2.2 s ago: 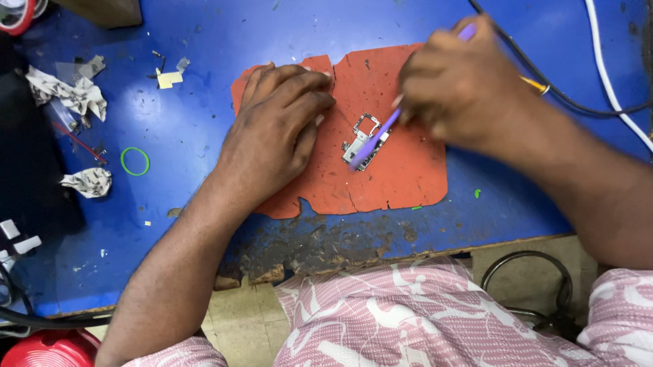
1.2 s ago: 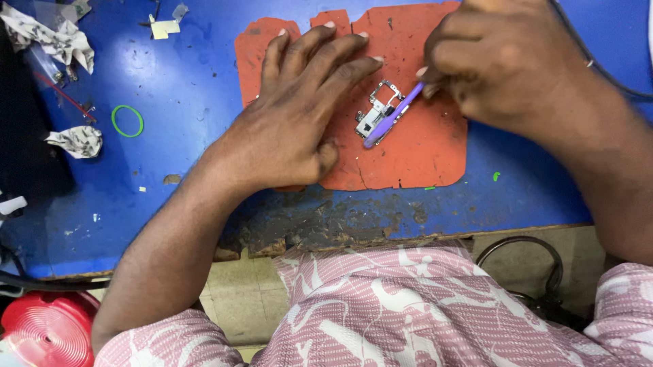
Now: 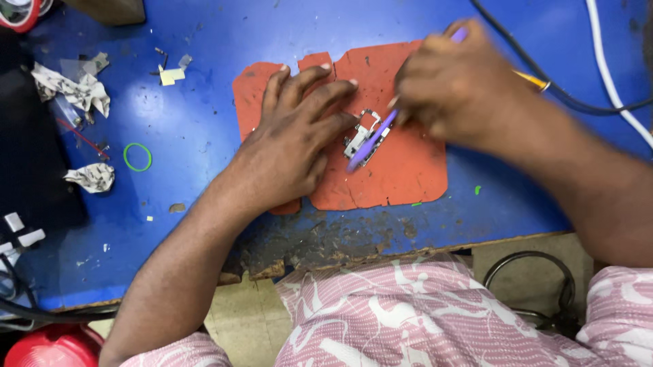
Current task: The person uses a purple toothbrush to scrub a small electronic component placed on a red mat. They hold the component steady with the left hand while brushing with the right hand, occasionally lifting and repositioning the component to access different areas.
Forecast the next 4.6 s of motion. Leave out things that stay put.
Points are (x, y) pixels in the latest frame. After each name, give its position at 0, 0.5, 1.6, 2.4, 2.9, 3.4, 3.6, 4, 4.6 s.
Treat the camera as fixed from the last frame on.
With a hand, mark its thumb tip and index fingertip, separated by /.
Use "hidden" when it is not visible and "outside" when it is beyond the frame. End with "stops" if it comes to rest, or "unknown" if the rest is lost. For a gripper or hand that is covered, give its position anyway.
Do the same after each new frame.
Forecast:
purple toothbrush: (388, 121) (379, 126) (410, 102) (389, 122) (402, 100) (391, 124) (394, 116) (386, 127) (389, 125)
right hand: (431, 116)/(421, 111) (421, 103)/(407, 108) (443, 86)/(429, 81) (421, 101)/(416, 105) (419, 94)/(423, 88) (430, 109)/(429, 104) (416, 108)/(412, 97) (414, 101)/(411, 99) (427, 110)/(421, 105)

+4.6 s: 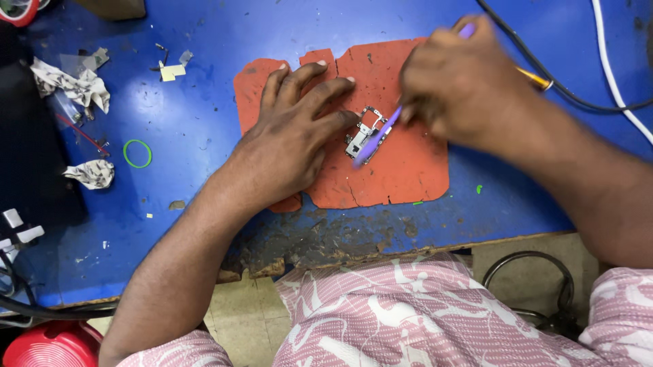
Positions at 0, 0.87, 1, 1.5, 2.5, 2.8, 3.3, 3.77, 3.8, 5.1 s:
purple toothbrush: (391, 121) (401, 101) (387, 125) (401, 105) (387, 121) (394, 115) (407, 107) (394, 120) (390, 126) (388, 113)
right hand: (430, 107)/(424, 101) (420, 94)/(422, 89) (425, 95)/(420, 95) (423, 94)/(422, 89) (427, 102)/(422, 98) (422, 94)/(426, 95) (428, 89)/(421, 88) (435, 97)/(430, 96) (437, 101)/(430, 99) (420, 109)/(415, 102)

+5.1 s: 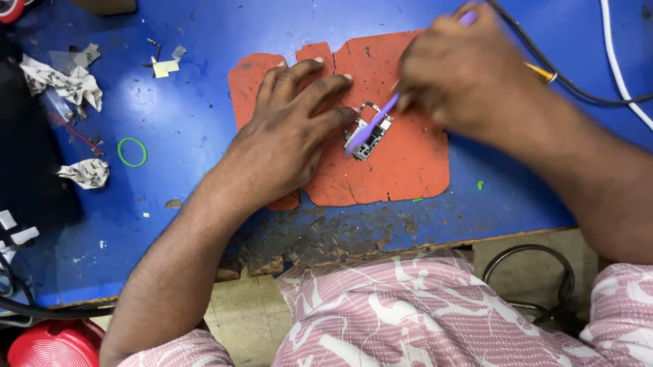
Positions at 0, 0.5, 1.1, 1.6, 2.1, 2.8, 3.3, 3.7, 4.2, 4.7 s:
purple toothbrush: (387, 108) (377, 120) (376, 116) (387, 100) (390, 104) (398, 91) (388, 109) (401, 89) (383, 119) (404, 91)
right hand: (419, 104)/(414, 97) (411, 100)/(410, 101) (420, 95)/(410, 97) (423, 89)/(410, 89) (425, 101)/(411, 93) (424, 80)/(421, 80) (435, 99)/(417, 93) (427, 83)/(424, 82) (427, 97)/(414, 94) (437, 81)/(424, 80)

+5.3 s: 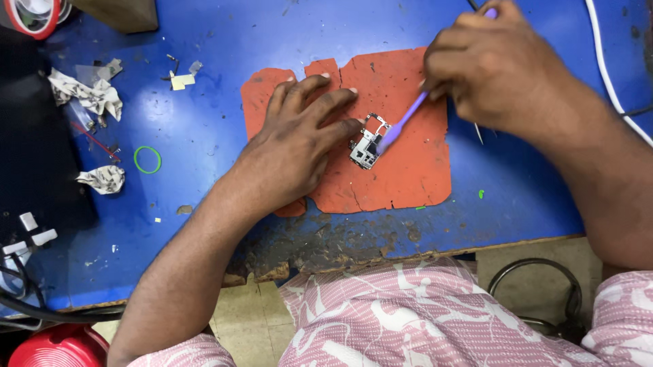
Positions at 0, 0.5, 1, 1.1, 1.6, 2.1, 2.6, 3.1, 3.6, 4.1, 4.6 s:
purple toothbrush: (413, 107) (396, 130) (407, 101) (390, 127) (408, 98) (391, 127) (407, 100) (390, 126) (400, 105) (398, 116) (393, 122)
right hand: (441, 94)/(433, 95) (437, 107)/(427, 106) (425, 92)/(423, 88) (433, 106)/(422, 104) (430, 88)/(425, 85) (435, 108)/(423, 104) (425, 88)/(429, 86) (434, 113)/(423, 108) (431, 95)/(418, 94) (442, 110)/(422, 104) (440, 105)/(425, 106)

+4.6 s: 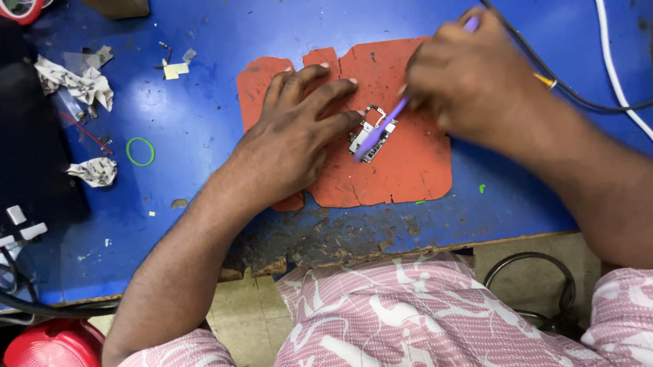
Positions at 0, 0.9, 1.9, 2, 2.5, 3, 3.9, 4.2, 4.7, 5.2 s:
purple toothbrush: (394, 113) (407, 105) (389, 117) (396, 111) (393, 106) (400, 102) (394, 108) (390, 115) (402, 94) (392, 110)
right hand: (442, 96)/(427, 96) (441, 89)/(434, 87) (439, 99)/(423, 97) (446, 104)/(424, 98) (442, 93)/(419, 90) (438, 86)/(423, 87) (441, 97)/(421, 93) (434, 102)/(420, 95) (430, 82)/(418, 80) (436, 88)/(419, 89)

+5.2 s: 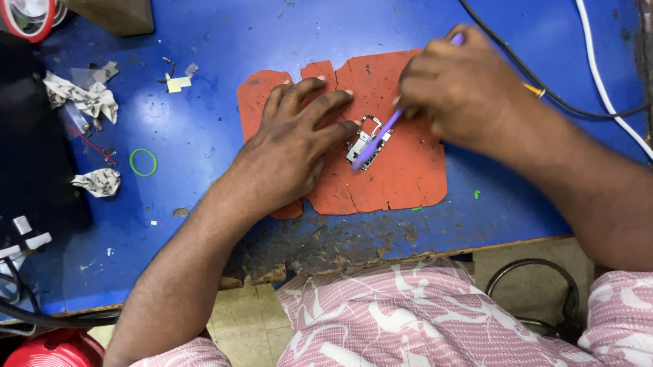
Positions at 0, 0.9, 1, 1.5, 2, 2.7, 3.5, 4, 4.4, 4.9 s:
purple toothbrush: (390, 122) (385, 130) (400, 108) (387, 132) (404, 107) (400, 108) (392, 123) (391, 121) (390, 134) (402, 111)
right hand: (431, 101)/(415, 102) (427, 109)/(415, 107) (422, 102)/(418, 100) (429, 109)/(417, 108) (430, 92)/(423, 94) (430, 97)/(423, 95) (436, 112)/(417, 107) (434, 111)/(415, 105) (435, 109)/(424, 112) (431, 102)/(426, 99)

